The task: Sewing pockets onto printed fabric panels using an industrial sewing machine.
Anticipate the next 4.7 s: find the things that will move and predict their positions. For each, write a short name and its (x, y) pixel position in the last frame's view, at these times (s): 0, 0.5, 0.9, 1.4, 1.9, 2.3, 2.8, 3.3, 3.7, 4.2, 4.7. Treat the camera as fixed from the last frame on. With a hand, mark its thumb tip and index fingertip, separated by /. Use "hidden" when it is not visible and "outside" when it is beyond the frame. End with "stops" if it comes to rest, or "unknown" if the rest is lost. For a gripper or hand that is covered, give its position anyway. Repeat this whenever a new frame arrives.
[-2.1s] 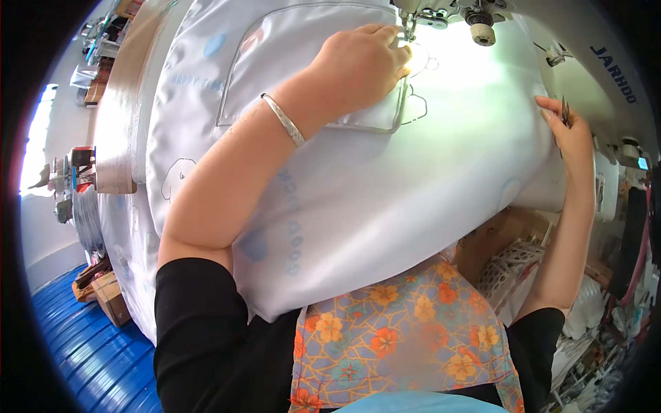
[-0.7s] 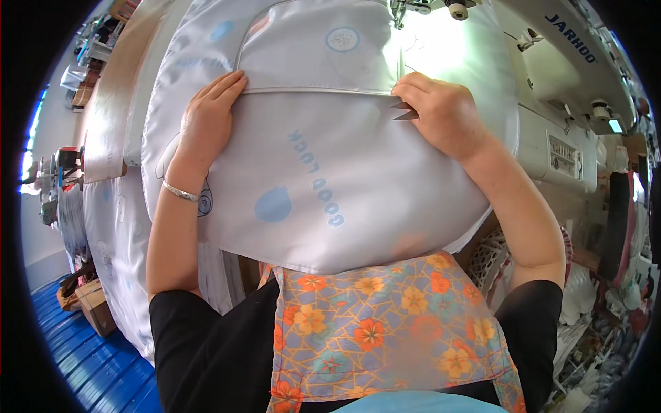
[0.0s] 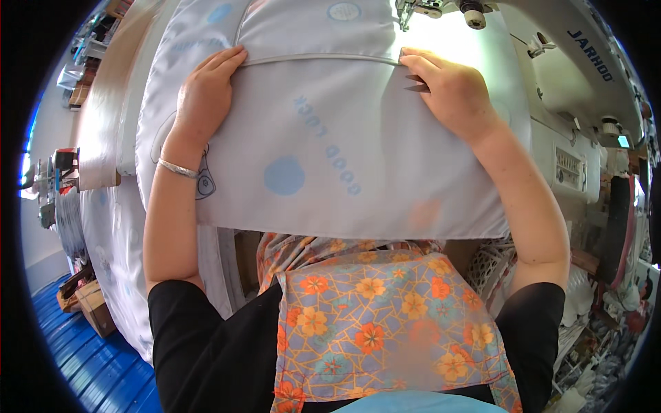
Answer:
white printed fabric panel with pocket: (330, 93) (331, 74) (335, 72) (301, 71) (288, 74) (286, 52) (288, 49) (247, 35) outside hidden hidden
white puppy-print fabric panel: (112, 248) (112, 248) (112, 248) (112, 248) (112, 248) (112, 248) (112, 248) (112, 248) (112, 248) (112, 248) (127, 272)
black thread snips: (417, 84) (428, 66) (437, 60) (401, 71) (255, 37) (415, 79) (519, 116) (480, 80) (487, 90) (491, 85) (494, 76)
left hand: (222, 73)/(243, 52) (227, 51)/(248, 33) (233, 45)/(251, 27) (222, 53)/(224, 37) (231, 45)/(230, 45) (234, 114)/(234, 109) (293, 163)/(308, 129) (274, 130)/(280, 104) outside (190, 187)/(177, 174) (97, 263)/(100, 265)
right hand: (424, 81)/(409, 61) (433, 66)/(417, 48) (440, 61)/(427, 45) (404, 75)/(389, 51) (248, 44)/(256, 32) (404, 86)/(407, 66) (506, 117)/(508, 97) (467, 80)/(467, 67) (473, 80)/(477, 80) (482, 76)/(477, 69) (484, 69)/(480, 62)

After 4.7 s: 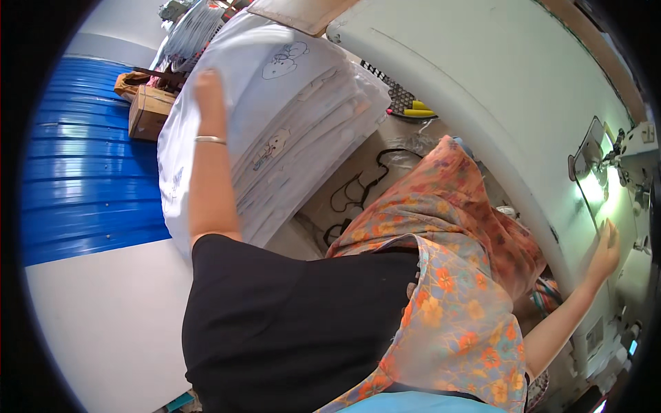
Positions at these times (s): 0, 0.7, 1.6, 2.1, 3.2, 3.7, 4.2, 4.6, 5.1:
white puppy-print fabric panel: (238, 103) (213, 112) (355, 76) (501, 117) (545, 167) (552, 178) (548, 183) (547, 191) (546, 243)
black thread snips: (609, 235) (608, 231) (494, 170) (522, 220) (573, 317) (574, 315) (578, 314) (571, 336) (525, 330)
left hand: (215, 71)/(214, 74) outside (512, 100)/(522, 99) (565, 168)/(578, 163) (401, 18)/(391, 6) (401, 10)/(392, 0) (398, 7)/outside (411, 16)/(409, 8) (546, 187)/(567, 163)
right hand: (609, 226)/(609, 219) (605, 222)/(605, 216) (499, 175)/(490, 145) (531, 227)/(531, 199) (575, 310)/(581, 297) (579, 307)/(583, 294) (580, 306)/(586, 293) (574, 323)/(579, 314) (521, 320)/(527, 318)

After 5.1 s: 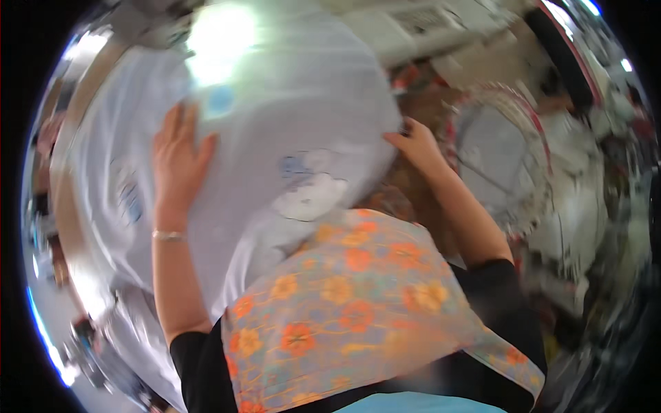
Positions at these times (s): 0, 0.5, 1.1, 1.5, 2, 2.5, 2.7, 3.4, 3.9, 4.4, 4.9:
white puppy-print fabric panel: (232, 155) (252, 135) (190, 179) (190, 179) (190, 179) (190, 179) (190, 179) (221, 165) (212, 152) (209, 150) (225, 160)
gray-trimmed fabric pocket: (491, 155) (494, 154) (255, 167) (184, 223) (164, 219) (151, 226) (148, 224) (156, 147) (151, 137) stops
black thread snips: (406, 128) (462, 153) (336, 87) (243, 104) (237, 95) (243, 79) (232, 86) (220, 42) (240, 56) (247, 95) (241, 98)
left hand: (211, 133)/(192, 105) (227, 145)/(208, 111) (283, 138)/(269, 81) (184, 126)/(184, 115) (192, 116)/(197, 109) (192, 127)/(194, 120) (198, 133)/(199, 125) (212, 80)/(208, 69) (215, 79)/(209, 68) (213, 79)/(210, 68) (138, 280)/(133, 279)
right hand: (390, 136)/(394, 124) (464, 159)/(465, 154) (303, 89)/(301, 71) (232, 127)/(243, 125) (210, 103)/(201, 96) (217, 113)/(217, 108) (215, 119)/(216, 114) (218, 53)/(224, 46) (239, 58)/(221, 56) (253, 87)/(227, 86) (250, 88)/(230, 88)

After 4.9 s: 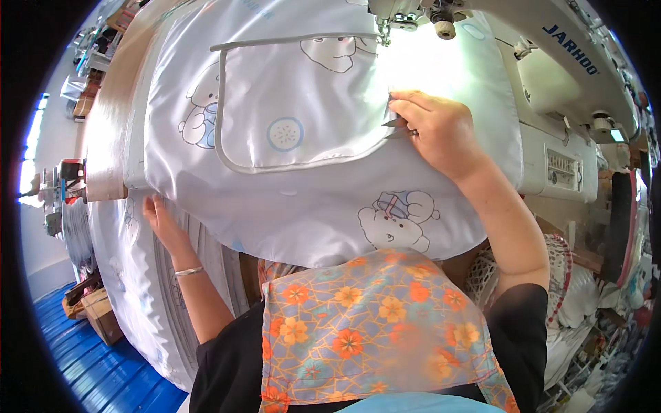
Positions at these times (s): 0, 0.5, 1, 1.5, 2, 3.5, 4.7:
white puppy-print fabric panel: (330, 155) (321, 144) (317, 147) (327, 145) (324, 143) (337, 139) (341, 124)
gray-trimmed fabric pocket: (303, 103) (301, 78) (303, 82) (308, 83) (309, 81) (302, 84) (298, 48)
black thread snips: (398, 123) (395, 106) (396, 134) (395, 138) (393, 140) (508, 220) (452, 269)
left hand: (159, 195)/(153, 188) (181, 156)/(168, 134) (242, 144)/(246, 122) (280, 104)/(263, 76) (290, 71)/(274, 43) (383, 112)/(392, 92) (366, 69)/(379, 62)
right hand: (410, 120)/(396, 106) (408, 104)/(396, 93) (405, 127)/(388, 114) (406, 130)/(388, 118) (405, 136)/(387, 122) (488, 216)/(491, 211) (458, 243)/(464, 234)

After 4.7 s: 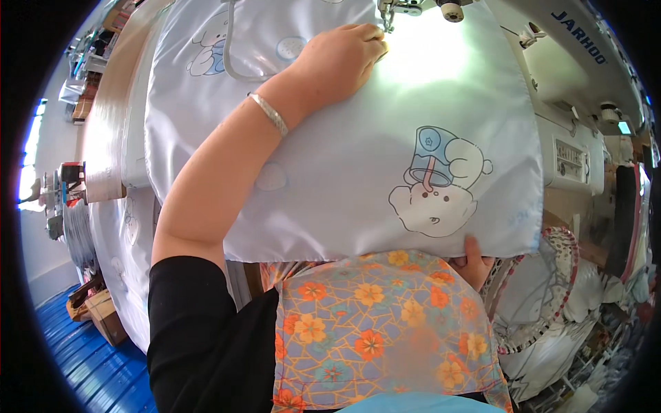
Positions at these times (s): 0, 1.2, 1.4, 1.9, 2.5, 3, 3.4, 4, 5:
white puppy-print fabric panel: (346, 114) (340, 120) (338, 118) (342, 115) (352, 109) (351, 102) (352, 115) (347, 102) (344, 95)
gray-trimmed fabric pocket: (299, 36) (283, 56) (282, 55) (290, 57) (302, 62) (309, 55) (308, 60) (308, 40) (309, 32)
black thread snips: (461, 262) (551, 124) (556, 121) (506, 230) (545, 205) (492, 246) (461, 250) (471, 241) (533, 189)
left hand: (371, 57)/(384, 50) (375, 52)/(378, 43) (376, 53)/(379, 44) (375, 59)/(379, 45) (379, 60)/(383, 48) (386, 73)/(385, 61) (385, 93)/(391, 77) (376, 73)/(383, 62) (364, 50)/(382, 43)
right hand: (467, 236)/(473, 226) (540, 121)/(552, 99) (544, 123)/(558, 105) (482, 217)/(490, 197) (535, 193)/(538, 171) (509, 215)/(512, 209) (474, 227)/(480, 223) (483, 217)/(488, 214) (513, 175)/(539, 156)

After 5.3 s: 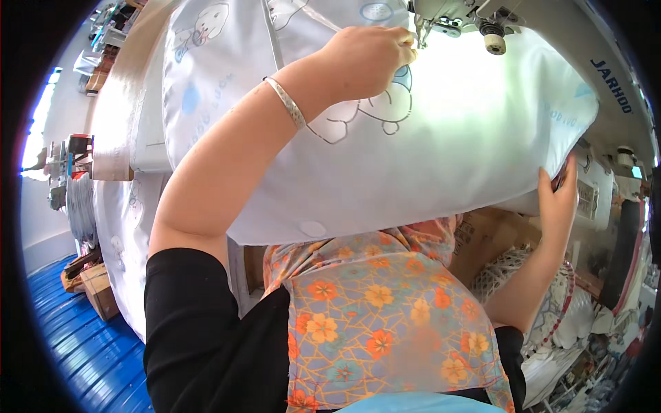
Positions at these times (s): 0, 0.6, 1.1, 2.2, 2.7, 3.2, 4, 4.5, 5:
white puppy-print fabric panel: (367, 103) (359, 118) (350, 134) (338, 133) (339, 136) (338, 124) (345, 125) stops
gray-trimmed fabric pocket: (336, 31) (326, 44) (318, 48) (323, 56) (331, 58) (331, 49) stops
black thread snips: (559, 178) (426, 233) (485, 224) (440, 120) (429, 116) (441, 112) (442, 99) (429, 117) (435, 95)
left hand: (386, 59)/(410, 51) (397, 62)/(403, 55) (401, 68)/(409, 57) (411, 117)/(420, 91) (231, 109)/(247, 91) (236, 98)/(253, 79) (404, 98)/(407, 95) (399, 110)/(405, 105) (405, 120)/(408, 111)
right hand: (545, 168)/(567, 149) (405, 230)/(405, 214) (461, 219)/(458, 206) (446, 114)/(432, 93) (441, 110)/(424, 99) (452, 107)/(426, 87) (431, 97)/(428, 89) (440, 116)/(426, 103) (445, 94)/(422, 71)

